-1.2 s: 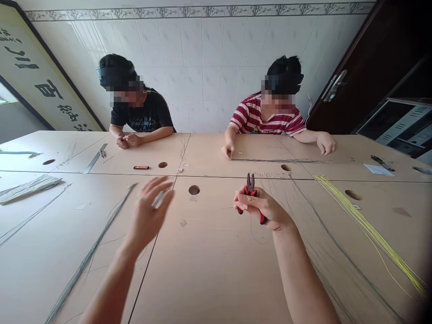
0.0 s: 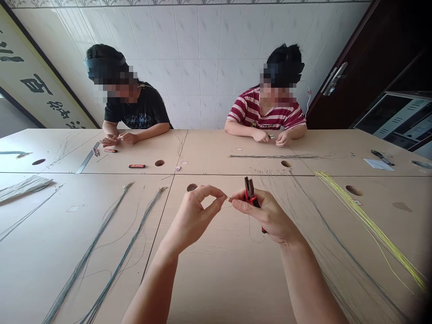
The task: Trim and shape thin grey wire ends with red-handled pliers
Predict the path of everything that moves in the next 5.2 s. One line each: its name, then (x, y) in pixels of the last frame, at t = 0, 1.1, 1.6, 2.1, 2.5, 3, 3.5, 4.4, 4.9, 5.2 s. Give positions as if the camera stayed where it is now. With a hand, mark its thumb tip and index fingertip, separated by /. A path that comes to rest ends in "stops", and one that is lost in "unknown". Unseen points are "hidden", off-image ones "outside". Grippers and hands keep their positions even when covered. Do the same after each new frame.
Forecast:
red-handled pliers: (252, 198) (252, 199) (198, 218) (191, 226) (193, 227) (198, 218) (223, 204) (238, 209) (252, 206) (255, 207)
thin grey wire: (251, 236) (251, 238) (270, 233) (269, 233) (270, 234) (269, 238) (254, 260) (234, 262) (240, 257) (241, 256)
right hand: (232, 201)/(231, 205) (232, 200)/(233, 207) (194, 221)/(199, 228) (193, 229)/(188, 227) (194, 230)/(188, 215) (197, 219)/(194, 196) (200, 206)/(202, 194) (216, 208)/(221, 218) (231, 204)/(236, 216) (234, 207)/(241, 218)

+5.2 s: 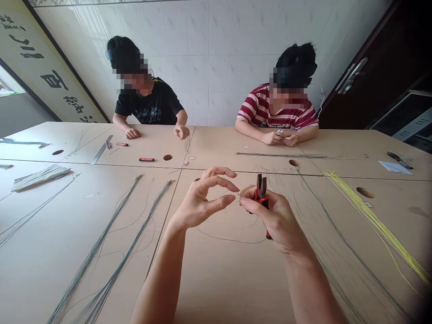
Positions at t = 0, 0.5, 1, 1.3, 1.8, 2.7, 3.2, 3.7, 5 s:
red-handled pliers: (262, 198) (261, 199) (262, 196) (272, 196) (266, 197) (264, 197) (263, 198) stops
fine wire strand: hidden (230, 215) (228, 215) (239, 230) (248, 252) stops
right hand: (241, 197)/(248, 208) (241, 199)/(247, 210) (247, 191)/(243, 199) (251, 193)/(248, 190) (248, 195)/(251, 206) (247, 195)/(250, 207) (246, 196)/(250, 206) (246, 194)/(250, 204) (244, 194)/(248, 207)

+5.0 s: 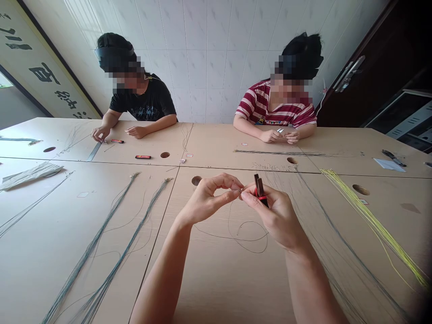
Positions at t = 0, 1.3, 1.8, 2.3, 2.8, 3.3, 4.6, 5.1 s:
red-handled pliers: (261, 194) (245, 188) (246, 188) (247, 188) (247, 188) (246, 188) stops
left hand: (240, 191)/(241, 195) (227, 186)/(233, 188) (226, 185)/(233, 188) (229, 187)/(236, 190) (226, 186)/(233, 188) (229, 187)/(231, 192) (230, 189)/(230, 195) (227, 189)/(228, 195)
right hand: (244, 193)/(247, 205) (230, 186)/(231, 196) (230, 186)/(232, 196) (232, 186)/(235, 197) (233, 187)/(234, 197) (232, 187)/(234, 198) (231, 191)/(236, 200) (231, 192)/(236, 202)

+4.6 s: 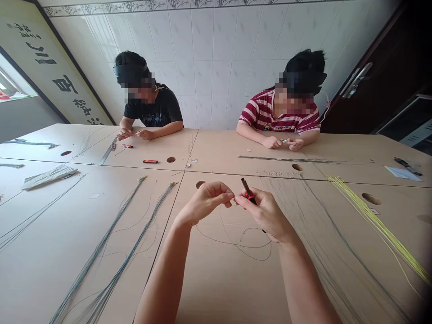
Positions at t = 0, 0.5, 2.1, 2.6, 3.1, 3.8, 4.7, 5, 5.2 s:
red-handled pliers: (250, 195) (249, 197) (255, 190) (253, 190) (245, 199) (245, 202) stops
fine wire strand: (251, 257) (250, 258) hidden hidden (190, 293) stops
right hand: (235, 196)/(239, 204) (234, 197)/(240, 206) (241, 189)/(244, 198) (239, 189)/(242, 196) (230, 199)/(234, 208) (230, 204)/(234, 213) stops

